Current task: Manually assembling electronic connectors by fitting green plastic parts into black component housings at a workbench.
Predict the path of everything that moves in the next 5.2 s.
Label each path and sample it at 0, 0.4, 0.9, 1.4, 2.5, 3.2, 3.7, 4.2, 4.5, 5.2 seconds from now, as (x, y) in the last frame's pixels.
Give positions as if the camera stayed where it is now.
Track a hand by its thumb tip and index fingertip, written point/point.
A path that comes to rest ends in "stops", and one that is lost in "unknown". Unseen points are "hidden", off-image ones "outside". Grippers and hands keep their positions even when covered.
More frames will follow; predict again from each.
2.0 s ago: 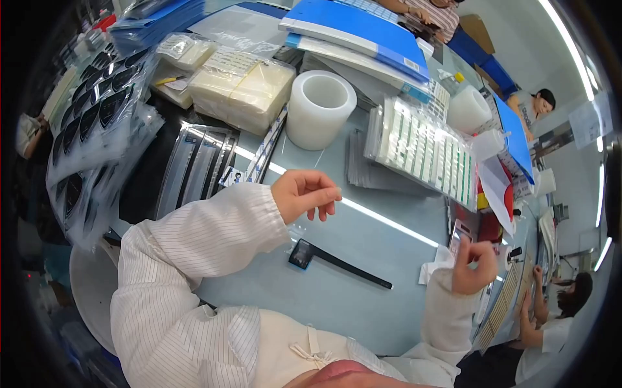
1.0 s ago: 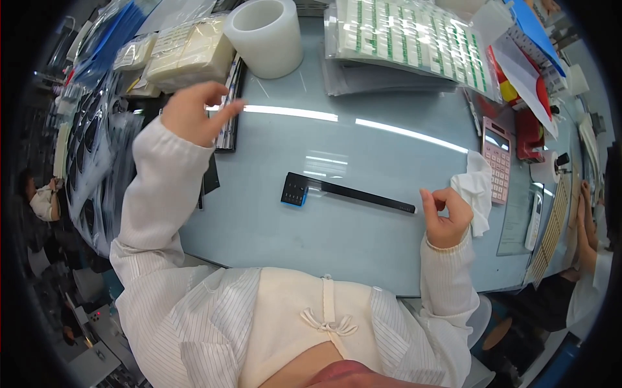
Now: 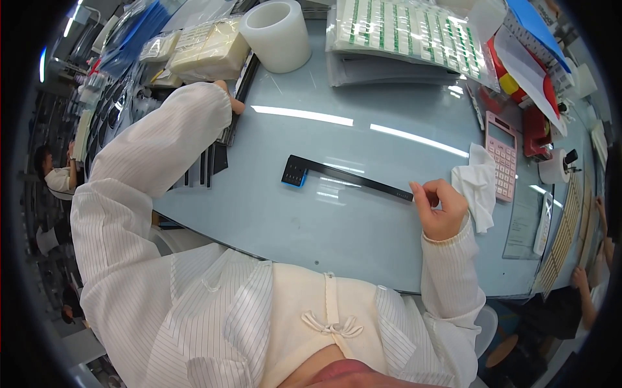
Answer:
stack of black L-shaped panels: (244, 85) (247, 86) (243, 99) (236, 110) (339, 159) (337, 175) (351, 178) (347, 176) stops
left hand: (232, 110)/(215, 98) (237, 113)/(226, 96) (249, 113)/(239, 111) (241, 130)/(238, 135) (288, 230)/(301, 230) (292, 195)/(309, 159) (297, 197)/(323, 153) (289, 196)/(315, 150) (285, 191)/(308, 144) (282, 190)/(310, 139)
right hand: (414, 184)/(425, 195) (413, 184)/(424, 194) (414, 181)/(424, 192) (422, 181)/(431, 191) (368, 188)/(380, 180) (375, 204)/(372, 182) (396, 207)/(390, 179) (394, 203)/(403, 180) (391, 206)/(396, 187) (401, 205)/(402, 194)

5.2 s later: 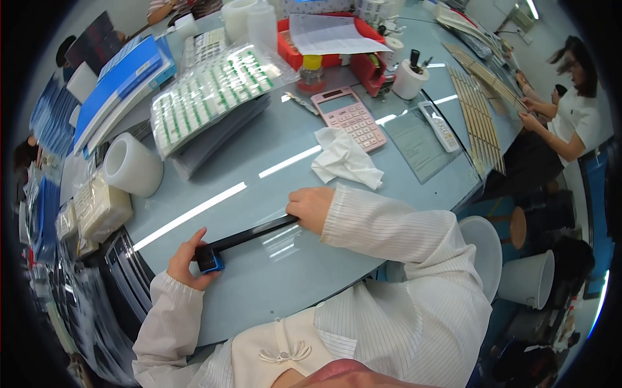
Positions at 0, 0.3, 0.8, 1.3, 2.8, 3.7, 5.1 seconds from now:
stack of black L-shaped panels: (245, 236) (246, 236) (226, 252) (231, 255) (242, 244) (242, 243) (246, 224)
left hand: (215, 279)/(203, 229) (215, 283)/(199, 231) (222, 267)/(215, 243) (223, 270)/(214, 244) (221, 273)/(214, 246) (220, 272)/(213, 246) (245, 323)/(244, 317)
right hand: (303, 222)/(296, 214) (307, 218)/(295, 197) (236, 259)/(211, 253) (241, 254)/(218, 252) (232, 260)/(223, 253) (228, 273)/(221, 275) (249, 285)/(260, 285)

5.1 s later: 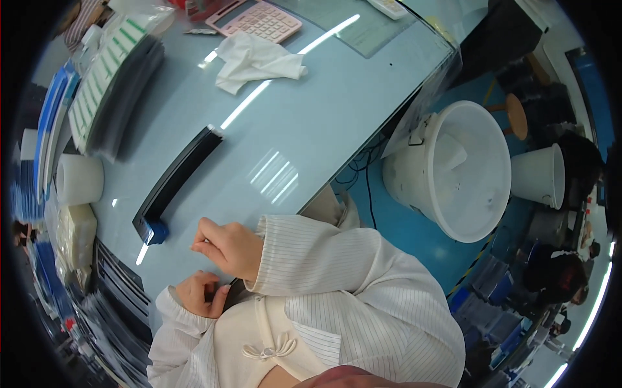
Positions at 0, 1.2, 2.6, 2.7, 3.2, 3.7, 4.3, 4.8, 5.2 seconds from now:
clear plastic bag: (426, 102) (426, 102) (426, 102) (426, 102) (450, 70) (463, 56) (498, 69) (538, 111) (445, 79)
left hand: (222, 286)/(214, 280) (229, 283)/(218, 281) (230, 268)/(219, 282) (239, 259)/(229, 273) (261, 248)/(246, 260) (265, 250)/(248, 259) (264, 252)/(247, 260) (256, 250)/(242, 262) (254, 249)/(243, 261)
right hand: (193, 244)/(205, 240) (190, 270)/(203, 263) (412, 124)/(436, 116) (414, 115)/(450, 115) (448, 96)/(445, 89) (486, 72)/(481, 69) (532, 103)/(531, 99) (513, 143)/(519, 133) (441, 112)/(443, 105)

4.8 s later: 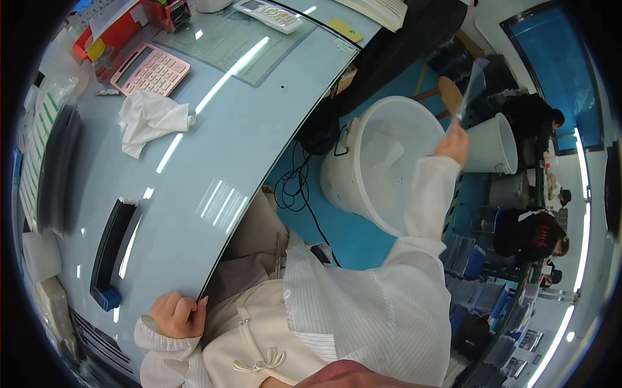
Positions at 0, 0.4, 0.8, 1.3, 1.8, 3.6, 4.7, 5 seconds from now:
clear plastic bag: (471, 92) (368, 81) hidden hidden hidden hidden hidden hidden
left hand: (200, 299)/(189, 313) (198, 298)/(190, 312) (202, 298)/(194, 310) (277, 251)/(274, 249) (251, 134)/(253, 135) (239, 110)/(234, 105) (213, 273)/(201, 266) (213, 282)/(209, 270)
right hand: (448, 131)/(453, 119) (367, 115)/(369, 107) (354, 110)/(359, 111) (323, 108)/(337, 91) (309, 100)/(318, 89) (283, 121)/(309, 105) (296, 52)/(287, 49) (220, 99)/(205, 93)

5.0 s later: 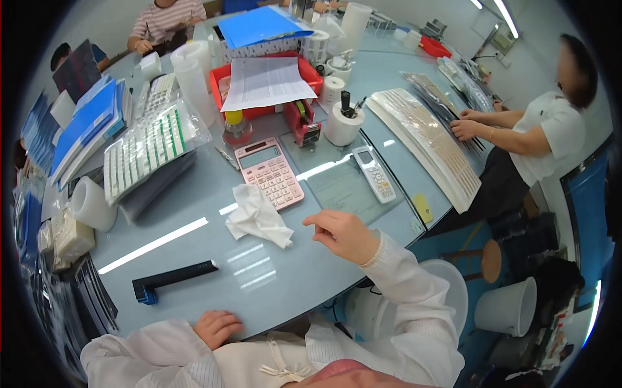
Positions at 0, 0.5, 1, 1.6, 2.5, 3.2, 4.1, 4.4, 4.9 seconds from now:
stack of black L-shaped panels: (172, 277) (172, 277) (172, 277) (172, 277) (172, 277) (172, 277) (179, 282) (166, 288) (161, 294)
green plastic card: hidden hidden (337, 75) (350, 63) (377, 39) (176, 237) (214, 243) (218, 254) (161, 279)
left hand: (236, 336)/(239, 328) (245, 342)/(249, 327) (238, 350)/(251, 339) (238, 351)/(255, 342) (247, 345)/(258, 328) (184, 332)/(179, 327) (174, 309)/(142, 265) (169, 320)/(145, 288) (168, 315)/(165, 306)
right hand: (314, 234)/(306, 225) (343, 103)/(354, 107) (342, 78)/(340, 74) (347, 77)/(342, 75) (383, 45)/(376, 44) (179, 235)/(178, 227) (219, 244)/(219, 235) (220, 260)/(220, 243) (159, 277)/(160, 263)

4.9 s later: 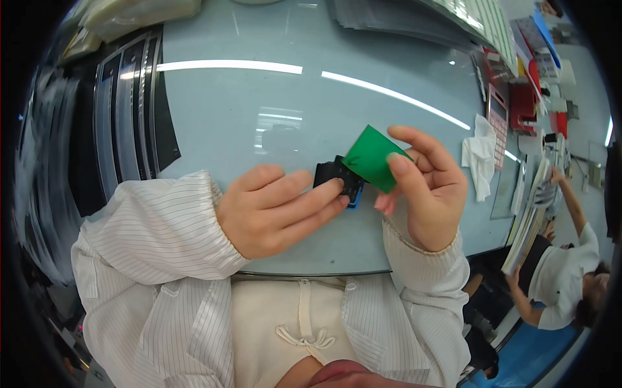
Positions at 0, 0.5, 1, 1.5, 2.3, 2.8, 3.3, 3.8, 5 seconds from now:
stack of black L-shaped panels: (342, 177) (336, 178) (334, 179) (364, 174) (387, 180) (387, 180) (336, 181) (380, 182) (351, 180)
green plastic card: (376, 159) (371, 162) (358, 165) (408, 166) (452, 159) (406, 165) (358, 166) (351, 174) (383, 167)
black L-shaped panel with blue edge: hidden hidden hidden (377, 175) (365, 166) (360, 99) stops
black L-shaped panel with blue edge: hidden hidden hidden hidden hidden (374, 182) (348, 188) (386, 180) (372, 133)
left hand: (312, 206)/(334, 196) (317, 205)/(330, 198) (321, 209)/(324, 199) (320, 209)/(328, 200) (320, 178)/(330, 123) (298, 107)/(307, 78) (303, 205)/(325, 197) (316, 203)/(317, 196) (305, 213)/(328, 203)
right hand: (392, 161)/(386, 132) (380, 175)/(386, 143) (369, 181)/(365, 160) (408, 180)/(438, 148) (460, 175)/(485, 141) (416, 182)/(437, 145) (368, 182)/(371, 156) (369, 193)/(363, 173) (389, 181)/(403, 156)

